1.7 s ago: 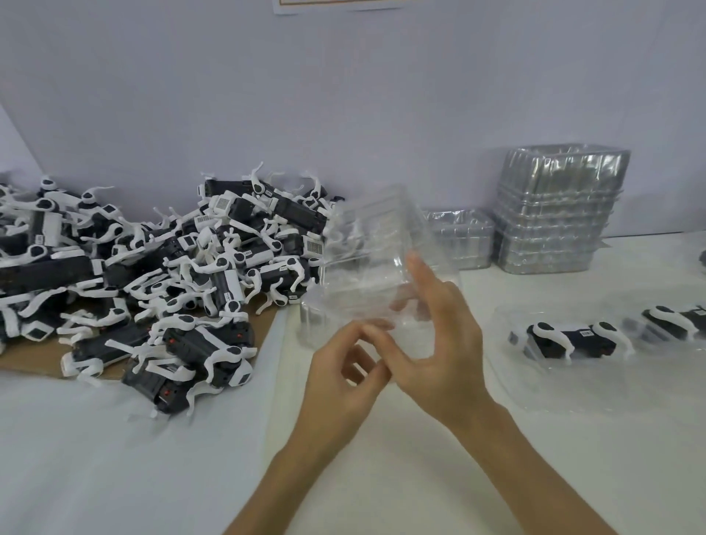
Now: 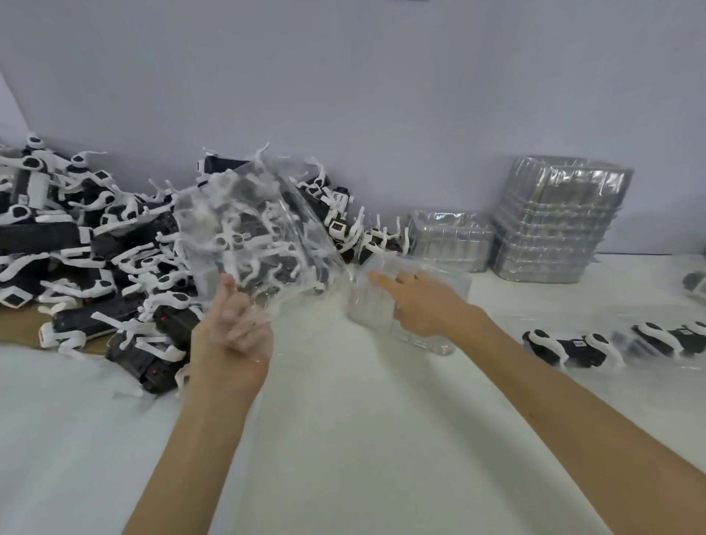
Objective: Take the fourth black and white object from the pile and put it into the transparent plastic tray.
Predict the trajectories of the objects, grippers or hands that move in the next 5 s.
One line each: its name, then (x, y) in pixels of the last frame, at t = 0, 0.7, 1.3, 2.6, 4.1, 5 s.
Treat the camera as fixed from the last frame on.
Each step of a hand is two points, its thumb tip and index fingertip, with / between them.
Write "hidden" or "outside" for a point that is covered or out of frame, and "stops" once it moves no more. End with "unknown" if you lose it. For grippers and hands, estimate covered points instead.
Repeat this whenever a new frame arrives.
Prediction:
clear plastic tray: (259, 237) (364, 299) (387, 358) (387, 358) (387, 358) (396, 360)
small stack of clear trays: (406, 303) (474, 276) stops
black and white robot dog toy: (274, 268) (274, 268) (274, 268) (280, 259) (389, 335) (393, 342)
left hand: (227, 284)/(229, 280) (343, 317)/(343, 325) (295, 320)/(298, 314) (331, 341)/(340, 323) (322, 336)/(332, 305) (353, 348)/(375, 342)
right hand: (400, 311)/(370, 274) (380, 275)/(378, 263) (397, 345)/(381, 345) (315, 265)/(322, 241) (419, 342)/(399, 323) (413, 327)/(422, 313)

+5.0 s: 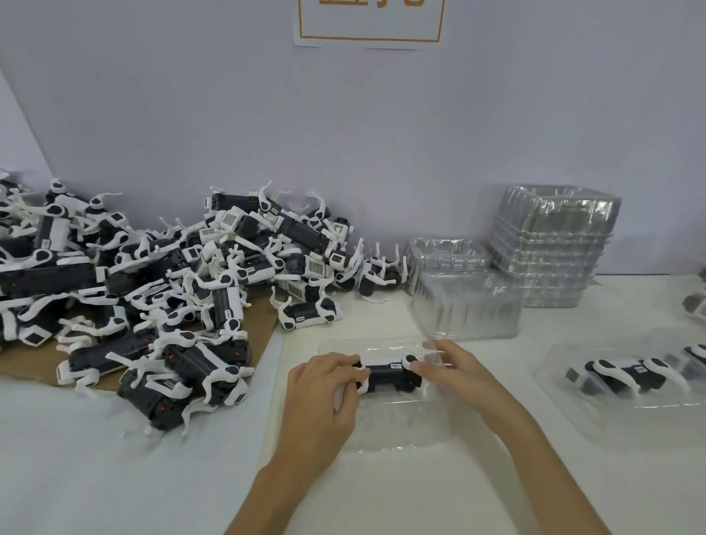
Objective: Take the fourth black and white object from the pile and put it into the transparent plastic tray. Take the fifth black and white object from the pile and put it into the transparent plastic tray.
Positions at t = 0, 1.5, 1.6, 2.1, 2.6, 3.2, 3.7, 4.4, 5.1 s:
clear plastic tray: (388, 397) (389, 375) (391, 384) (407, 385) (481, 405) (550, 404) (564, 398) stops
small stack of clear trays: (468, 306) (468, 306) (468, 306) (468, 306) (468, 306) (468, 306) (468, 306) (401, 346) (349, 335)
black and white robot dog toy: (388, 375) (393, 351) (400, 364) (410, 368) (493, 384) (567, 388) stops
left hand: (350, 382)/(370, 376) (335, 352)/(326, 324) (337, 359)/(334, 339) (344, 378)/(354, 358) (349, 377)/(367, 383) (348, 379)/(366, 385) (347, 379)/(367, 384) (363, 390)/(365, 386) (361, 363)/(362, 358)
right hand: (407, 360)/(417, 344) (424, 337)/(429, 319) (429, 353)/(438, 330) (357, 407)/(349, 361) (436, 389)/(437, 373) (521, 386)/(515, 374) (480, 350)/(484, 311) (392, 349)/(377, 332) (363, 356)/(373, 333)

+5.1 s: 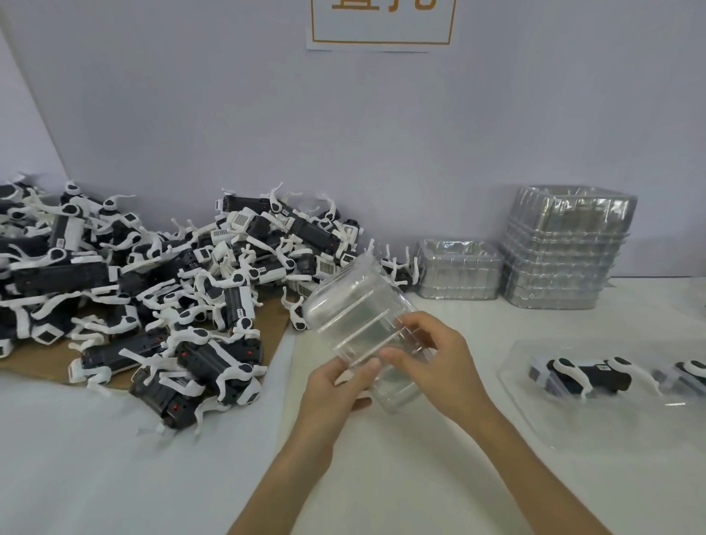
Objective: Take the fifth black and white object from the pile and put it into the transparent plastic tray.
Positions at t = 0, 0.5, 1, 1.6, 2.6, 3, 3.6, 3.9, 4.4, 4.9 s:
small stack of clear trays: (366, 331) (370, 330) (375, 336) (398, 351) (395, 356) (417, 326) (502, 309) stops
clear plastic tray: hidden hidden (404, 282) (487, 251) (347, 264) (329, 264) (373, 310) (385, 346) (387, 407) (384, 387)
left hand: (378, 360)/(378, 355) (366, 356)/(377, 349) (359, 358)/(371, 355) (381, 375)/(399, 427) (298, 322)/(311, 327) (290, 323)/(308, 338) (323, 346)/(333, 366) (337, 363)/(348, 374) (329, 347)/(329, 340) (340, 352)/(336, 335)
right hand: (380, 353)/(391, 329) (392, 342)/(395, 331) (419, 318)/(426, 315) (480, 295)/(493, 283) (425, 332)/(420, 300) (411, 338)/(408, 325) (464, 272)/(458, 260) (409, 358)/(389, 347) (423, 363)/(398, 370) (416, 393)/(416, 378)

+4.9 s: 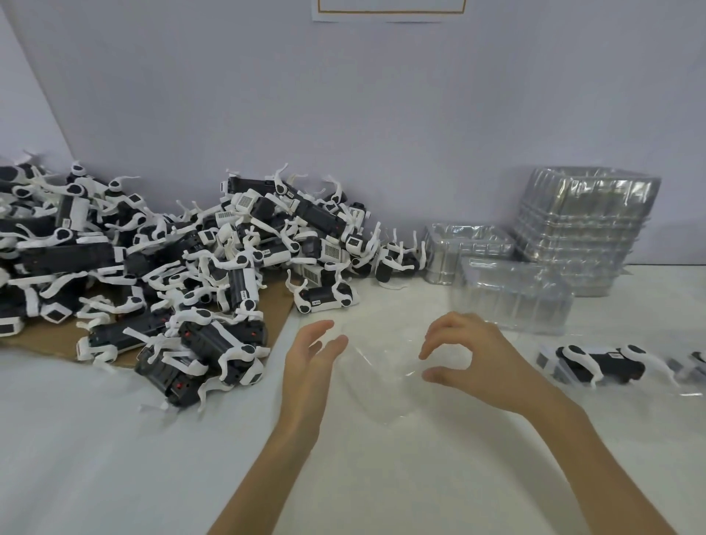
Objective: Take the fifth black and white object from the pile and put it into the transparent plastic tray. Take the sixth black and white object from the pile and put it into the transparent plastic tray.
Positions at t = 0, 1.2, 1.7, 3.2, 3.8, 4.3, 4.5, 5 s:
clear plastic tray: (386, 370) (404, 382) (404, 382) (406, 398) (403, 390) (401, 375) (393, 340) (380, 332)
black and white robot dog toy: (323, 296) (359, 278) (494, 308) (413, 319) (402, 360) (396, 356) (389, 333) (377, 327)
left hand: (343, 334)/(339, 317) (353, 352)/(348, 327) (344, 354)/(349, 329) (345, 347)/(343, 326) (347, 349)/(345, 332) (347, 340)/(332, 314) (345, 323)/(327, 290) (363, 334)/(316, 307)
right hand: (419, 377)/(419, 362) (359, 267)/(374, 264) (500, 287)/(463, 287) (416, 339)/(413, 297) (414, 362)/(393, 337) (433, 309)/(438, 298) (437, 310)/(415, 318) (418, 323)/(433, 294)

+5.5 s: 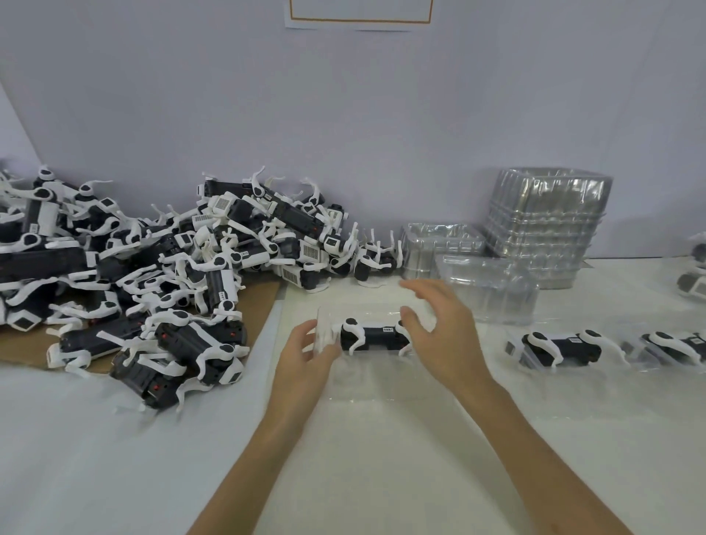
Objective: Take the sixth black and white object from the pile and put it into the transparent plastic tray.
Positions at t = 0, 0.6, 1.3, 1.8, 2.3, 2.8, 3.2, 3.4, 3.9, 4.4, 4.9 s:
small stack of clear trays: (485, 288) (485, 288) (485, 288) (485, 288) (485, 288) (464, 292) (358, 314) (351, 311) (356, 313) (353, 315) (363, 313)
clear plastic tray: (375, 355) (437, 374) (497, 372) (551, 373) (559, 375) stops
black and white robot dog toy: (373, 338) (443, 354) (504, 350) (560, 351) (561, 358) stops
left hand: (339, 342)/(326, 319) (313, 338)/(339, 340) (314, 341)/(339, 345) (313, 341)/(338, 345) (316, 343)/(340, 347) (321, 345)/(343, 348) (354, 349)/(349, 350) (347, 342)/(348, 344) (349, 337)/(350, 319) (345, 336)/(339, 328) (347, 327)/(345, 319)
right hand: (405, 307)/(399, 280) (364, 347)/(366, 339) (440, 352)/(430, 343) (504, 352)/(492, 348) (470, 330)/(461, 313) (468, 292)/(460, 289) (364, 320)/(354, 297) (365, 327)/(362, 289) (365, 329)/(375, 312) (371, 325)/(378, 322) (384, 310)/(385, 310)

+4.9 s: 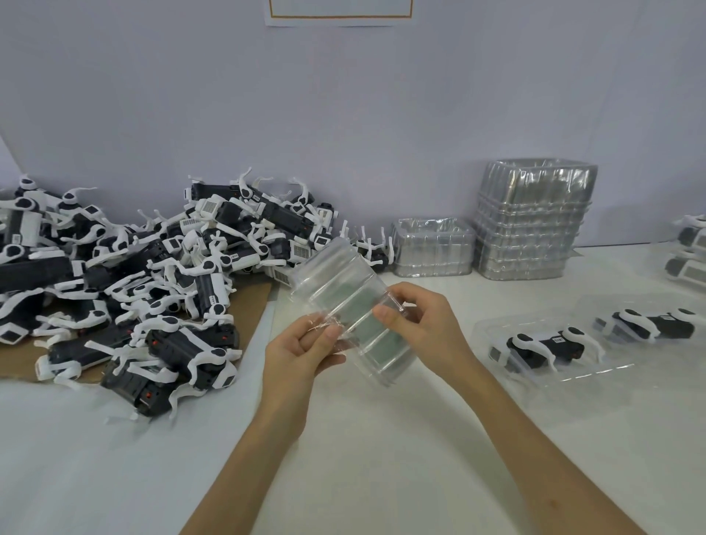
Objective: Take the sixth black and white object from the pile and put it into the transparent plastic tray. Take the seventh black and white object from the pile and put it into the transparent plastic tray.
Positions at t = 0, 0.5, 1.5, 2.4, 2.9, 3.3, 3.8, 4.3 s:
small stack of clear trays: (353, 311) (346, 317) (351, 327) (350, 328) (350, 328) (350, 328) (350, 328) (345, 322)
clear plastic tray: hidden hidden (424, 229) (344, 264) (305, 268) (233, 273) (221, 270) (222, 268)
clear plastic tray: hidden hidden (430, 229) (349, 264) (414, 238) (383, 251) (351, 304) (346, 311)
left hand: (337, 325)/(336, 317) (336, 332)/(330, 327) (334, 342)/(337, 385) (336, 324)/(348, 320) (302, 313)/(307, 317) (224, 317)/(219, 324) stops
right hand: (374, 307)/(375, 307) (365, 315)/(368, 310) (422, 276)/(428, 265) (378, 297)/(376, 283) (426, 264)/(426, 262) (405, 288)/(397, 255) (360, 322)/(339, 295) (309, 298)/(320, 276)

